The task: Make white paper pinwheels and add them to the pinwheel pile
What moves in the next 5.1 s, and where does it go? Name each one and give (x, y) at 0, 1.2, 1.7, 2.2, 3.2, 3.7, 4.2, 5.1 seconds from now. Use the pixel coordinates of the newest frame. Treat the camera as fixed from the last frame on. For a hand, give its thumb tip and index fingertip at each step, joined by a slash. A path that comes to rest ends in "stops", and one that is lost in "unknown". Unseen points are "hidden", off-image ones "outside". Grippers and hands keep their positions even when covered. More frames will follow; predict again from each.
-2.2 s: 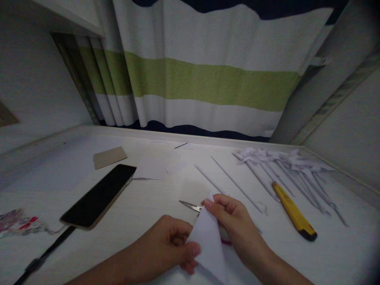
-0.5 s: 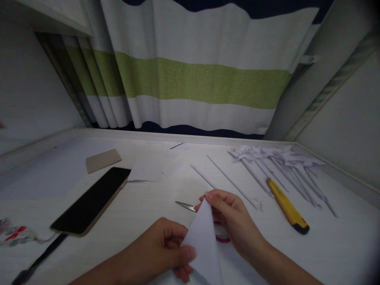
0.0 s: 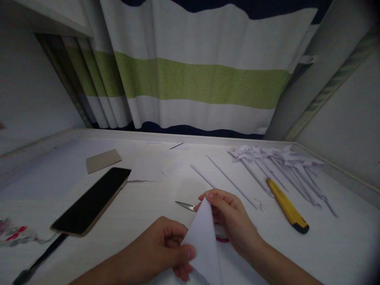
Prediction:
white paper square: (204, 245) (197, 228) (193, 212) (180, 195) (188, 203) (184, 226) (188, 247) (178, 239)
left hand: (199, 256)/(199, 263) (194, 233)/(182, 241) (186, 220)/(181, 227) (177, 202)/(174, 208) (181, 209)/(183, 213) (179, 200)/(180, 216) (187, 217)/(178, 242) (180, 206)/(173, 223)
right hand: (207, 193)/(200, 202) (193, 209)/(195, 223) (192, 211)/(198, 228) (191, 211)/(193, 233) (198, 205)/(196, 207) (191, 219)/(194, 222) (190, 218)/(196, 232) (198, 226)/(192, 207)

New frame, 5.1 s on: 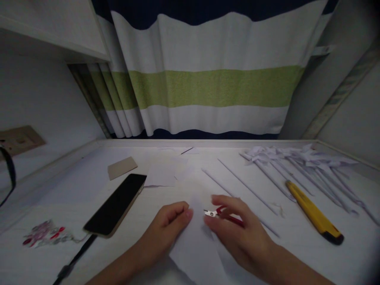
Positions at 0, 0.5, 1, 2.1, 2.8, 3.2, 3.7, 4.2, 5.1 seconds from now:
white paper square: (195, 244) (197, 218) (199, 228) (200, 247) (200, 246) (198, 237) (202, 227) (209, 230) (199, 220)
left hand: (195, 211)/(189, 228) (199, 214)/(206, 214) (201, 226)/(205, 208) (197, 218)/(203, 217) (197, 217)/(203, 223) (195, 210)/(199, 214) (189, 208)/(192, 212) (191, 208)/(195, 214) (199, 216)/(196, 231)
right hand: (215, 231)/(207, 212) (210, 237)/(203, 230) (208, 227)/(215, 245) (204, 234)/(216, 247) (203, 233)/(215, 249) (207, 222)/(211, 240) (208, 223)/(208, 212) (212, 217)/(214, 223) (203, 223)/(205, 245)

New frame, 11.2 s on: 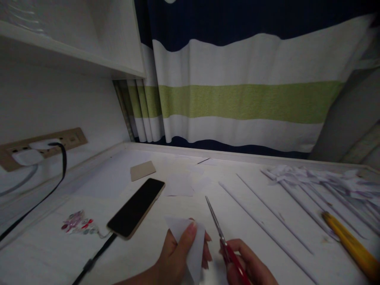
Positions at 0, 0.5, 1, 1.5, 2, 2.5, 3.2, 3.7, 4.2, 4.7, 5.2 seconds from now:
white paper square: (192, 245) (193, 237) (193, 237) (201, 244) (215, 254) (208, 241) (212, 248) (216, 250) (225, 258) (220, 247) (218, 241)
red-handled scissors: hidden (226, 235) (225, 239) (227, 243) (230, 237) stops
left hand: (196, 221)/(207, 237) (188, 224)/(208, 232) (192, 213)/(213, 231) (201, 224)/(215, 241) (229, 276)/(224, 244) (213, 230)/(213, 227) (204, 235)/(220, 235) (210, 229)/(213, 233) (218, 244)/(223, 248) (213, 235)/(215, 247) (203, 215)/(197, 239)

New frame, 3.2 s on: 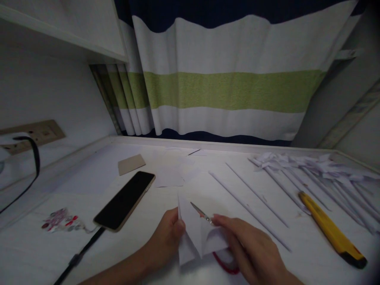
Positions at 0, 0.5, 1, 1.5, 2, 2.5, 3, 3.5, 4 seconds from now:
white paper square: (198, 233) (202, 234) (210, 240) (205, 231) (204, 226) (216, 212) (206, 213) (196, 214) (189, 200)
left hand: (188, 221)/(206, 220) (197, 215)/(201, 219) (204, 228)/(209, 232) (199, 220)/(201, 231) (189, 203)/(185, 226) (201, 232)/(203, 229) (190, 213)/(192, 220) (194, 216)/(190, 252) (182, 195)/(183, 240)
right hand: (228, 240)/(216, 222) (221, 218)/(219, 232) (220, 218)/(212, 233) (220, 226)/(216, 238) (217, 219)/(225, 238) (222, 216)/(221, 215) (226, 211)/(229, 232) (218, 218)/(219, 228) (221, 232)/(221, 228)

